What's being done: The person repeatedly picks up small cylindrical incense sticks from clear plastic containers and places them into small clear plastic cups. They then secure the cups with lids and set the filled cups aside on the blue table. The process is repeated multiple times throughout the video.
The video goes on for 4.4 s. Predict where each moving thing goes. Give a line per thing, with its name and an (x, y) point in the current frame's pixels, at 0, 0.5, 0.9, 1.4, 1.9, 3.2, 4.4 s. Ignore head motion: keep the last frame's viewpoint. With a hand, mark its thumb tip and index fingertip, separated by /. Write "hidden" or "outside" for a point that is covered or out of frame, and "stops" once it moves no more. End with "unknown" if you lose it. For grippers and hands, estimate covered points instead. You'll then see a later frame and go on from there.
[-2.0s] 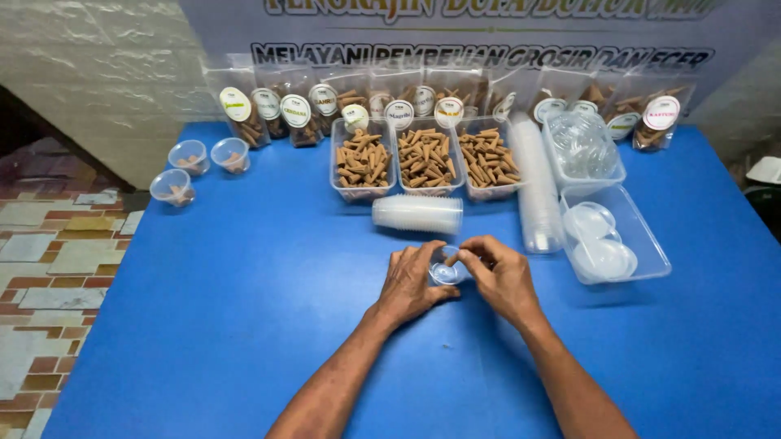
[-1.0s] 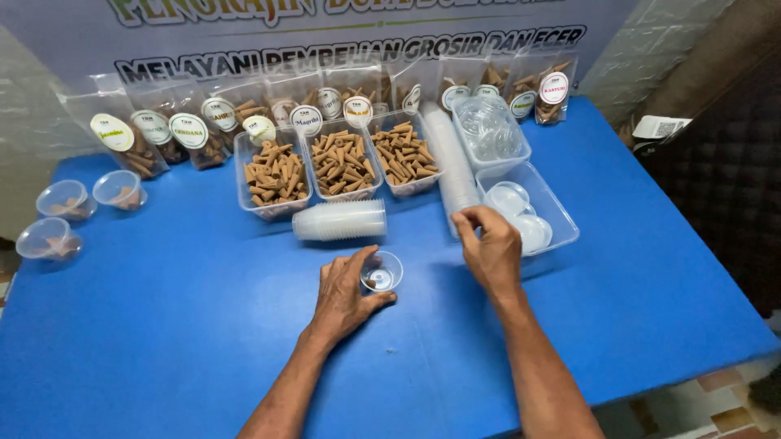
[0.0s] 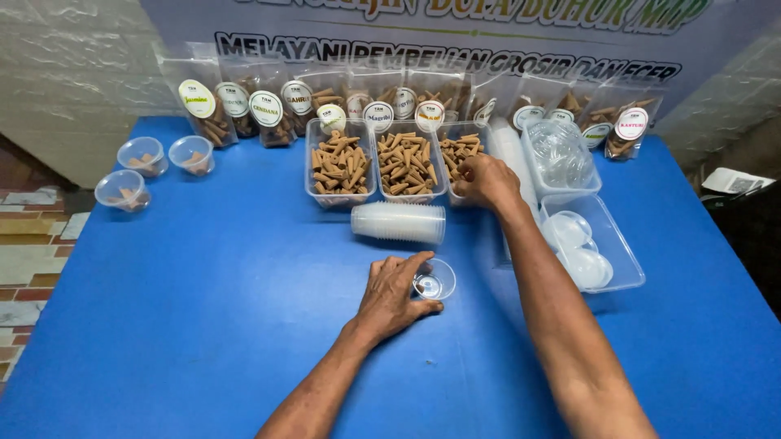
brown incense cone: hidden hidden hidden (456, 155) (423, 273) (418, 276) (417, 278)
left hand: (441, 311)/(434, 256) (441, 311)/(433, 256) (442, 310)/(433, 255) (436, 306)/(428, 249) (434, 308)/(425, 251) (431, 306)/(424, 245) (427, 302)/(425, 247)
right hand: (458, 185)/(457, 172) (450, 180)/(442, 168) (443, 169)/(438, 159) (456, 163)/(458, 153) (427, 283)/(430, 274) (431, 287)/(426, 293) (446, 167)/(446, 159)

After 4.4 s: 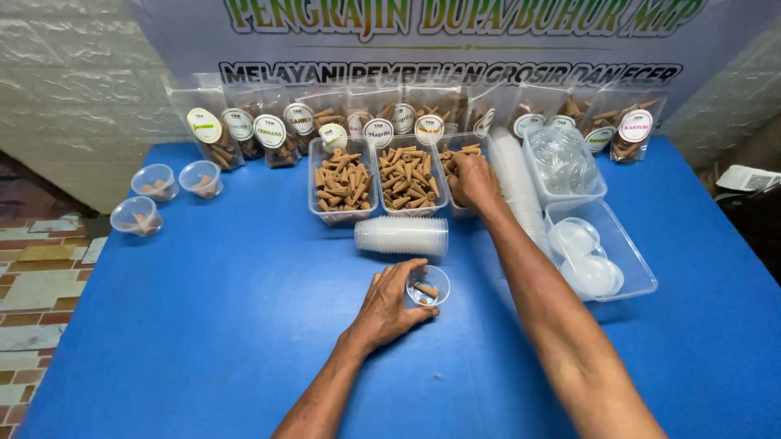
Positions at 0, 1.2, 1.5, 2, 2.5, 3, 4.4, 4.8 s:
right hand: (449, 180)/(448, 172) (422, 293)/(424, 291) (423, 285)/(428, 283) (426, 284)/(429, 277) (478, 182)/(474, 171) (466, 174)/(465, 173) (433, 286)/(435, 286) (448, 284)/(446, 272)

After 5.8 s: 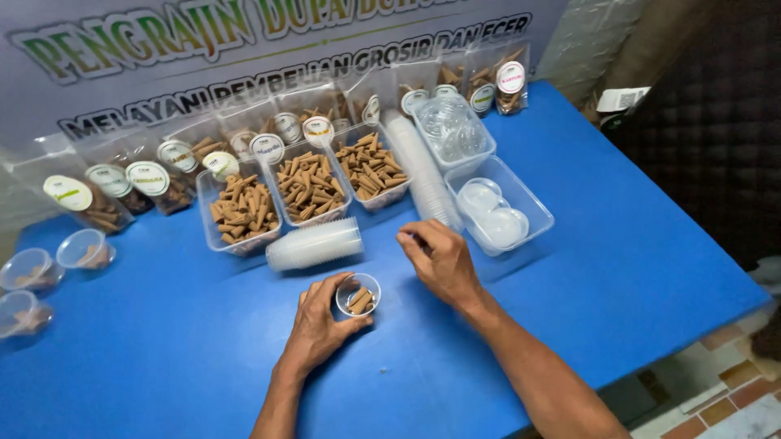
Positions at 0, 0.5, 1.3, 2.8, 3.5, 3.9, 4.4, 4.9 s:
round clear plastic lid: hidden hidden (503, 188) (356, 310) (349, 299) (358, 302) (375, 280) (356, 286)
left hand: (372, 324)/(353, 276) (374, 321)/(354, 275) (372, 322)/(354, 277) (347, 290)/(347, 302) (329, 287)/(337, 303) (351, 292)/(352, 297) (366, 300)/(363, 298) (344, 293)/(350, 294)
right hand: (401, 237)/(400, 233) (493, 204)/(509, 186) (514, 179)/(514, 178) (356, 291)/(367, 303) (348, 302)/(353, 302) (359, 288)/(364, 290) (374, 268)/(373, 273) (367, 278)/(366, 283)

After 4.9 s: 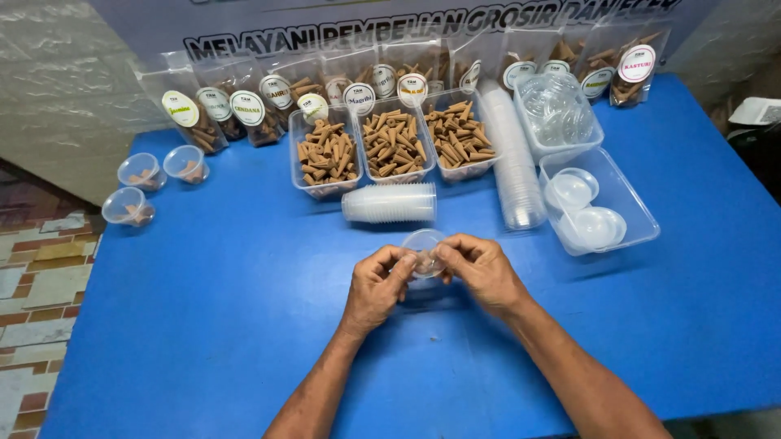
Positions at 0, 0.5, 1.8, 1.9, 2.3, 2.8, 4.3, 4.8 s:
small clear plastic cup: (417, 254) (416, 252) (423, 243) (424, 244) (421, 246) (422, 249) (425, 257) (422, 273)
round clear plastic lid: (425, 252) (439, 235) (425, 239) (425, 240) (422, 244) (424, 247) (427, 254) (422, 273)
left hand: (412, 257)/(417, 259) (428, 277)/(408, 227) (423, 262)/(407, 219) (424, 262)/(408, 219) (411, 250)/(407, 220) (416, 253)/(409, 220) (417, 249)/(419, 230) (418, 249)/(425, 239)
right hand: (437, 248)/(434, 253) (449, 239)/(449, 228) (426, 254)/(440, 226) (425, 255)/(439, 225) (426, 256)/(435, 230) (432, 250)/(436, 228) (440, 241)/(440, 235) (429, 250)/(426, 251)

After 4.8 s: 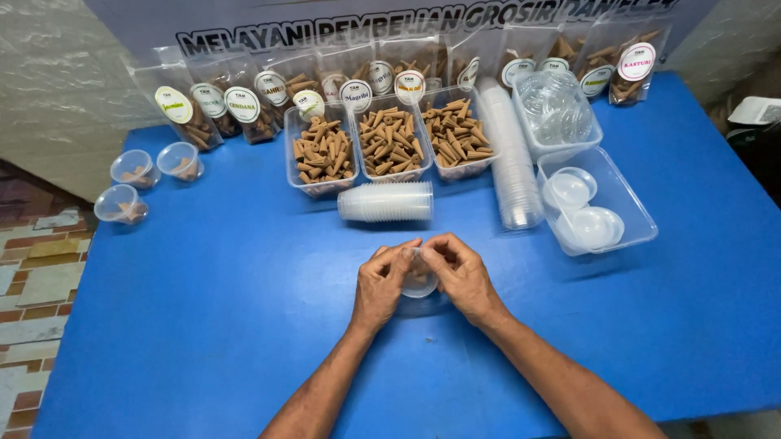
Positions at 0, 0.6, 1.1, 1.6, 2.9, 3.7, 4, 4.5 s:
small clear plastic cup: (417, 273) (423, 257) (415, 264) (419, 257) (411, 268) (395, 243) (329, 221) (201, 216)
round clear plastic lid: (417, 273) (424, 254) (415, 263) (419, 255) (411, 265) (395, 240) (328, 218) (196, 210)
left hand: (413, 249)/(420, 239) (413, 252)/(414, 237) (402, 245)/(413, 233) (400, 245)/(406, 230) (401, 243)/(409, 255) (420, 262)/(382, 233) (359, 230)/(314, 218) (233, 210)/(184, 221)
right hand: (424, 250)/(422, 250) (438, 237)/(439, 234) (424, 247)/(412, 234) (437, 239)/(433, 235) (425, 249)/(420, 246) (452, 228)/(437, 232) (420, 249)/(416, 237) (422, 255)/(419, 230)

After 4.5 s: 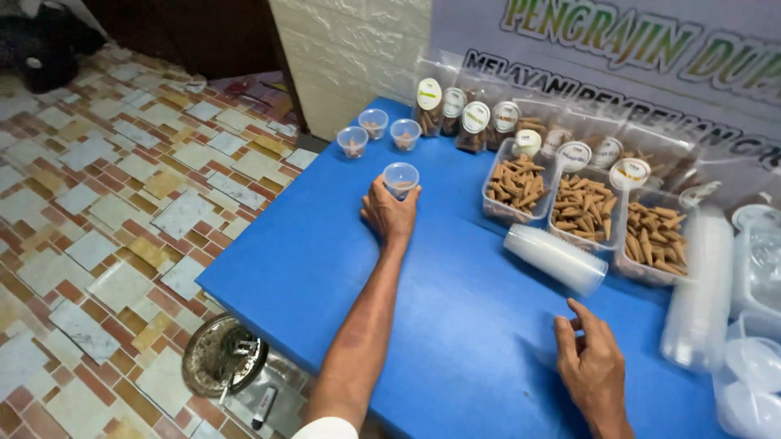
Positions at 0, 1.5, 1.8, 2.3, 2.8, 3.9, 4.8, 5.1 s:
small clear plastic cup: (400, 182) (384, 157) stops
round clear plastic lid: (400, 176) (384, 152) stops
small clear plastic cup: hidden hidden hidden hidden (597, 281) (584, 308) (562, 310) (561, 312)
left hand: (419, 191)/(385, 178) (400, 175)/(370, 166) (444, 206)/(430, 196) (557, 295)/(556, 282) (570, 299)/(602, 283) (581, 339)/(572, 276) (556, 332)/(560, 287) (552, 336)/(559, 290)
right hand: (562, 323)/(569, 301) (563, 320)/(570, 305) (559, 323)/(564, 308) (586, 314)/(594, 309) (584, 297)/(584, 291) (576, 316)/(583, 328) (559, 317)/(564, 323) (560, 315)/(565, 321)

